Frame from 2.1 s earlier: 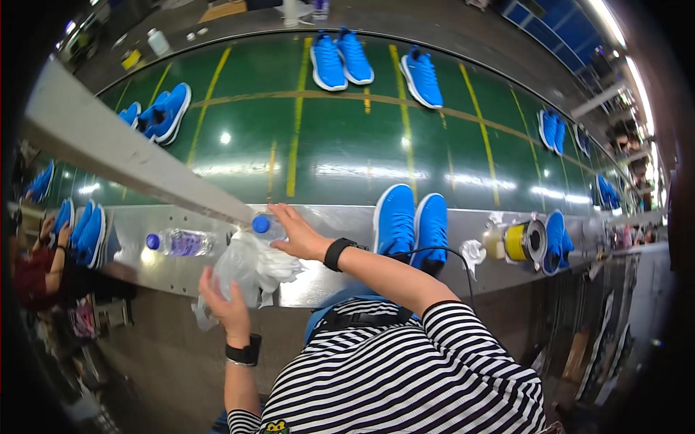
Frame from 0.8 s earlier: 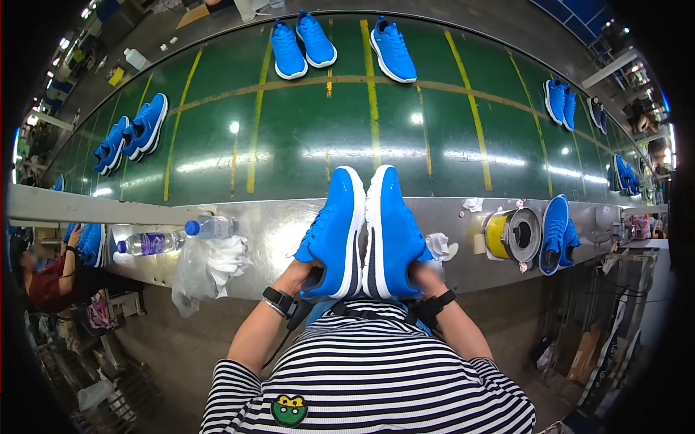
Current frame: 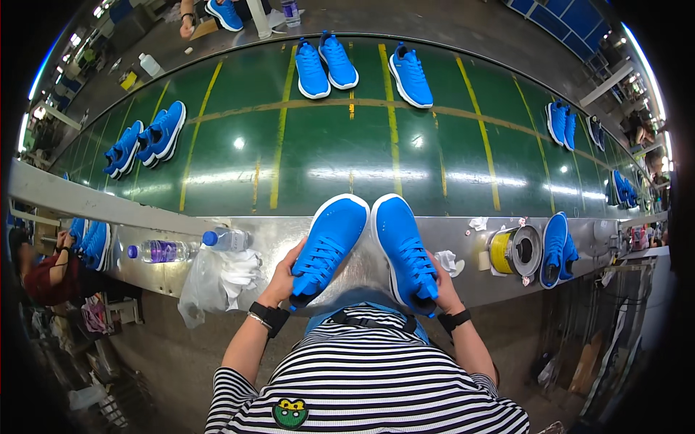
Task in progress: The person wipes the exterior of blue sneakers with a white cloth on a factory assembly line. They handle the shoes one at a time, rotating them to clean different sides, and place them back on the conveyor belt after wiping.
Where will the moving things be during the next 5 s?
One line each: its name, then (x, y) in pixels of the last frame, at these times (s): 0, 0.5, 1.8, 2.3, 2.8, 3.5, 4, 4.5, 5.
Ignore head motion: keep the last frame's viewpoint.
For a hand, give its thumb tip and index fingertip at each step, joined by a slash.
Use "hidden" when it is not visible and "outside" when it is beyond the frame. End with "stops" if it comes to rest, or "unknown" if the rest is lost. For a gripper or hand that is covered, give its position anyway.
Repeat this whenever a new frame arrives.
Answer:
blue sneaker with white sole: (329, 246) (324, 243) (320, 254) (314, 247) (294, 237) (294, 229) (290, 228) (299, 238) (291, 240)
blue sneaker with white sole: (405, 250) (386, 241) (369, 250) (371, 248) (375, 237) (363, 227) (358, 225) (345, 239) (353, 241)
left hand: (316, 274)/(308, 239) (305, 279)/(293, 241) (302, 251)/(306, 243) (291, 243)/(301, 242) (278, 223)/(295, 228) (269, 220)/(290, 218) (276, 226)/(298, 224) (298, 263)/(302, 251) (287, 267)/(295, 260)
right hand: (417, 280)/(422, 249) (404, 284)/(413, 250) (388, 257)/(387, 245) (398, 252)/(388, 248) (402, 237)/(393, 232) (392, 216)/(375, 215) (381, 223)/(363, 218) (348, 268)/(354, 247) (364, 269)/(361, 255)

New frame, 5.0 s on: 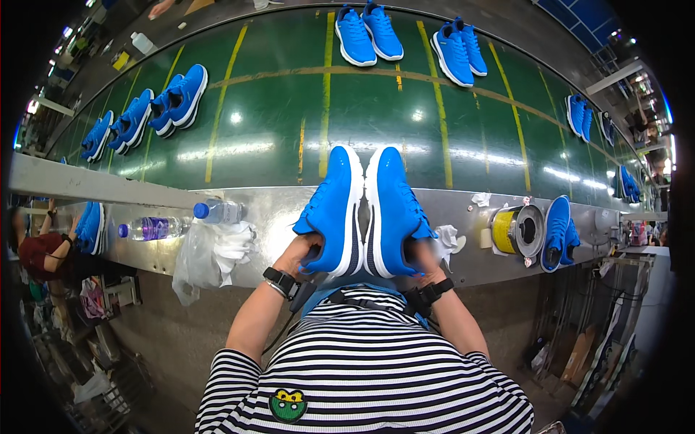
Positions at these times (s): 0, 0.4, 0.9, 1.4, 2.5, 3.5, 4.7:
blue sneaker with white sole: (333, 212) (329, 211) (324, 214) (342, 196) (453, 121) stops
blue sneaker with white sole: (393, 213) (392, 215) (393, 218) (384, 204) (483, 127) stops
blue sneaker with white sole: (136, 118) (136, 118) (136, 118) (136, 118) (136, 118) (145, 114) (152, 301)
left hand: (322, 239)/(328, 232) (321, 239)/(327, 226) (308, 237)/(315, 230) (340, 231)/(332, 204) (268, 279)/(265, 262) (150, 138)/(149, 124) (161, 332)/(152, 316)
right hand: (404, 241)/(400, 227) (405, 241)/(396, 232) (408, 246)/(404, 235) (392, 232)/(397, 210) unknown

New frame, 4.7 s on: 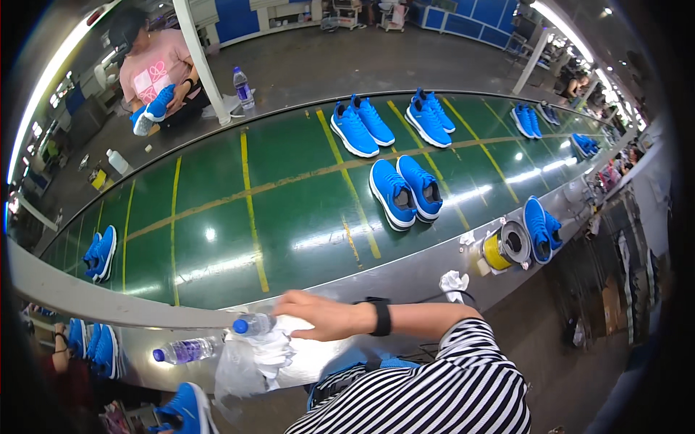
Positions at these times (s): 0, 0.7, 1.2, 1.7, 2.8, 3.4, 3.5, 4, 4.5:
blue sneaker with white sole: hidden (337, 300) (330, 306) (326, 308) (319, 299) (324, 308) (323, 309) (316, 312) (298, 301)
blue sneaker with white sole: (189, 410) (364, 285) (359, 289) (377, 289) (376, 280) (367, 293) (367, 294) (367, 292) (371, 277)
left hand: outside/(187, 428) (373, 349)/(366, 332) (331, 332)/(316, 314) (322, 336)/(321, 326) (319, 340)/(299, 309) (314, 320)/(307, 310) (308, 318)/(307, 312) (297, 309)/(306, 312) (278, 298)/(295, 301)
right hand: (294, 337)/(275, 316) (366, 324)/(367, 296) (373, 312)/(373, 287) (393, 306)/(385, 299) (404, 311)/(397, 277) (382, 291)/(378, 280) (382, 289)/(377, 282) (386, 277)/(377, 284) (390, 261)/(378, 269)

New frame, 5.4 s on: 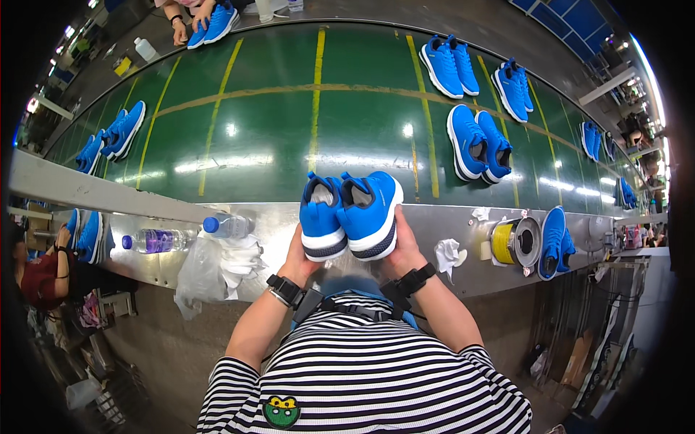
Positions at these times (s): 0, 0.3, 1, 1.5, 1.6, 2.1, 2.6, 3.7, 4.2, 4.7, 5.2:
blue sneaker with white sole: (321, 217) (322, 217) (314, 220) (311, 221) (311, 219) (353, 121) stops
blue sneaker with white sole: (371, 213) (369, 216) (375, 219) (371, 220) (371, 219) (390, 136) (388, 125) stops
left hand: (307, 218)/(325, 216) (319, 233)/(324, 227) (310, 254)/(318, 246) (306, 258)/(315, 248) (308, 258)/(315, 247) (356, 157)/(344, 145) (316, 270)/(322, 246) (159, 183)/(157, 173) (184, 236)/(169, 203) (145, 199)/(144, 177) (107, 159)/(108, 159)
right hand: (397, 204)/(377, 204) (378, 228)/(380, 220) (385, 243)/(379, 232) (384, 242)/(373, 239) (383, 240)/(373, 235) (391, 157)/(403, 143) (371, 133)/(368, 128) (125, 174)/(140, 154) (119, 188)/(154, 139) (149, 162)/(177, 134) (138, 185)/(178, 154)

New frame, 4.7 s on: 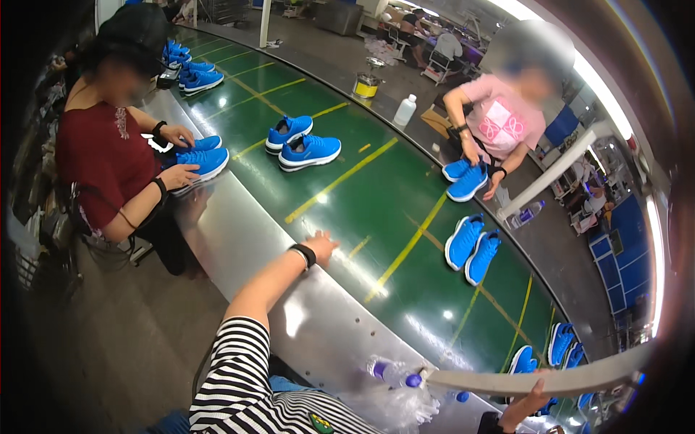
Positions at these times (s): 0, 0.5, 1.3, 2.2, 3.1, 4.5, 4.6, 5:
blue sneaker with white sole: (289, 133) (295, 124) (275, 191) outside (463, 416) (471, 417) (473, 418) (483, 416)
blue sneaker with white sole: (309, 152) (316, 150) (310, 203) outside (481, 428) (482, 429) (484, 430) (497, 425)
left hand: (326, 268)/(337, 244) (292, 155)/(291, 155) (275, 215)/(267, 196) outside (433, 420)/(439, 407) (440, 424)/(442, 410) (442, 425)/(445, 409) (437, 427)/(458, 405)
right hand: (542, 382)/(547, 373) (544, 395)/(549, 388) (532, 386)/(539, 379) outside outside/(462, 429) outside/(469, 430) outside/(472, 430) outside/(494, 430)

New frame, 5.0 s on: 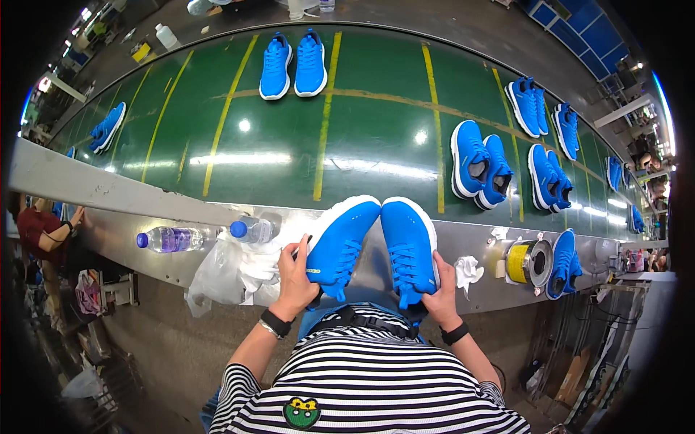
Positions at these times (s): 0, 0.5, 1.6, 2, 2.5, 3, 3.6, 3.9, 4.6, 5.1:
blue sneaker with white sole: (341, 243) (347, 247) (324, 274) (315, 267) (308, 264) (318, 250) (317, 243) (317, 241) (323, 243) (322, 244)
blue sneaker with white sole: (409, 248) (393, 246) (366, 243) (366, 243) (366, 243) (376, 250) (379, 247) (379, 244) (367, 251) (364, 251)
small white wiping cloth: (467, 271) (467, 271) (345, 227) (374, 225) (433, 228) (450, 264) stops
left hand: (316, 277)/(309, 237) (350, 261)/(323, 227) (317, 269)/(323, 255) (298, 265)/(314, 253) (288, 258)/(302, 251) (309, 236)/(310, 233) (300, 239)/(305, 231) (299, 240)/(305, 232) (310, 245)/(307, 224) (311, 247)/(309, 227)
right hand: (423, 289)/(437, 254) (389, 287)/(410, 251) (352, 221)/(352, 213) (371, 216)/(373, 208) (437, 217)/(440, 211) (394, 270)/(404, 247) (391, 261)/(394, 243) stops

